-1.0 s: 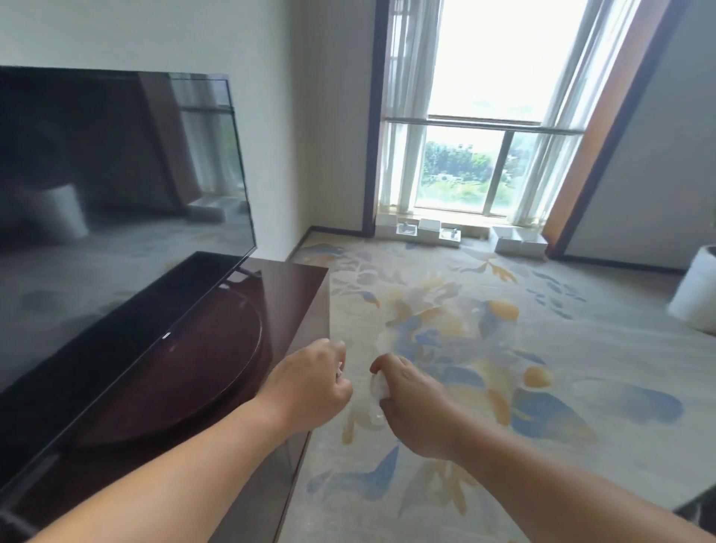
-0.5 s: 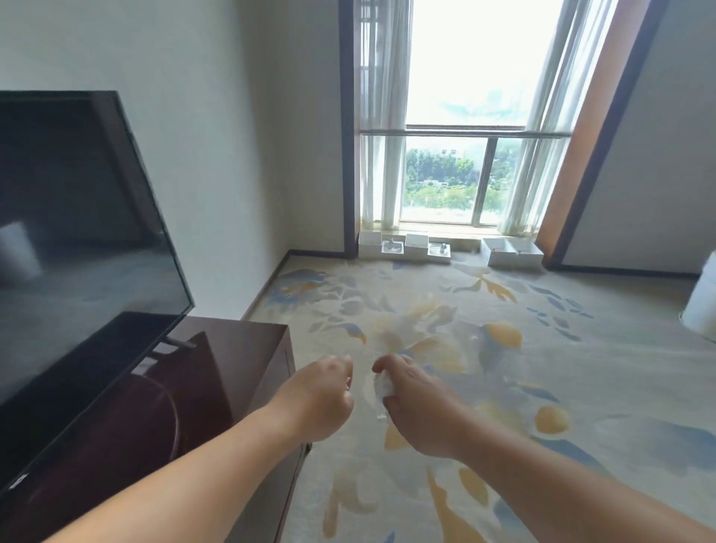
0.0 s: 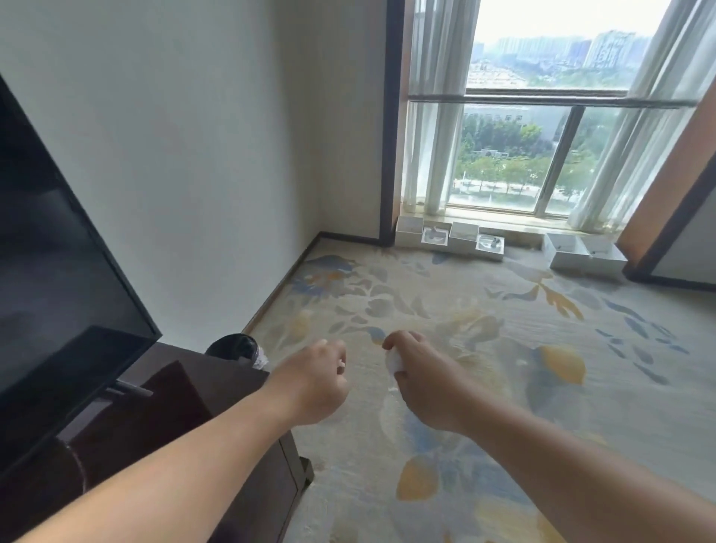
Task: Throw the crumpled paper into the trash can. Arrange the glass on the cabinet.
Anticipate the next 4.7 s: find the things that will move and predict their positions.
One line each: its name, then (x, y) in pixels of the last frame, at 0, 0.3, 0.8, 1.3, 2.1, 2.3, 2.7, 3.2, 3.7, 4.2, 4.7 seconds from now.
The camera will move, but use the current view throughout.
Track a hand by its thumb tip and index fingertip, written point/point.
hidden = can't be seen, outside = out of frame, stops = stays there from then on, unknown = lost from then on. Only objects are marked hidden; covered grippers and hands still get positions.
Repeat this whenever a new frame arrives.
crumpled white paper: (341, 364) (316, 267) (269, 236) (222, 256) (203, 280) (208, 278) hidden hidden hidden hidden hidden
crumpled white paper: (394, 362) (351, 273) (302, 226) (247, 234) (209, 265) (214, 265) hidden hidden hidden hidden hidden
left hand: (334, 371)/(341, 372) (300, 272)/(313, 271) (261, 241)/(268, 234) (220, 258)/(219, 254) (205, 281)/(191, 281) (204, 279)/(190, 281) (201, 255)/(190, 260) (215, 240)/(193, 242) (481, 274)/(488, 284) (612, 273)/(645, 284) (603, 324)/(635, 344)
right hand: (404, 363)/(383, 338) (360, 277)/(343, 260) (307, 224)/(289, 215) (252, 230)/(236, 228) (213, 264)/(200, 262) (212, 260)/(201, 258) (205, 242)/(192, 245) (207, 230)/(189, 234) (402, 245)/(397, 255) (533, 261)/(551, 274) (520, 306)/(539, 325)

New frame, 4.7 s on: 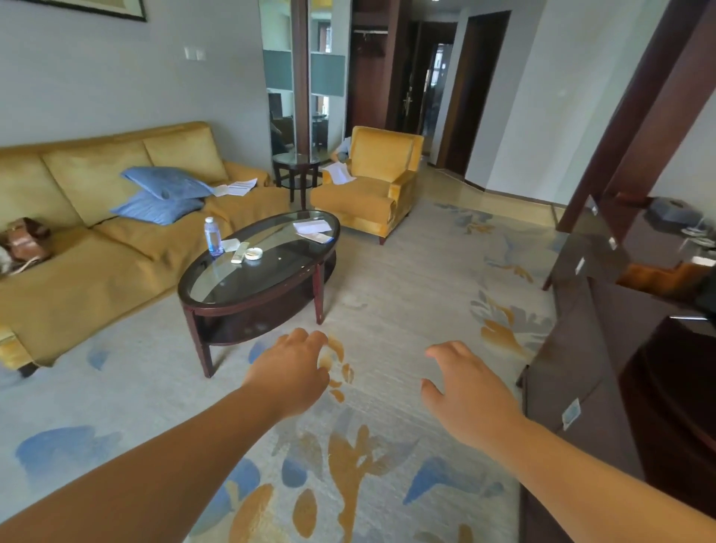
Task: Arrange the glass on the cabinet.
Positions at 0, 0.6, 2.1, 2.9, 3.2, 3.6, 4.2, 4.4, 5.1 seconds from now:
left hand: (327, 358)/(329, 331) (467, 272)/(467, 256) (527, 179)/(529, 173) (593, 177)/(599, 175) (633, 186)/(639, 184) (664, 204)/(675, 201) (694, 217)/(707, 218) stops
right hand: (421, 369)/(422, 336) (528, 282)/(527, 269) (555, 184)/(558, 181) (616, 185)/(624, 184) (658, 197)/(667, 198) (687, 215)/(703, 219) (699, 223)/outside stops

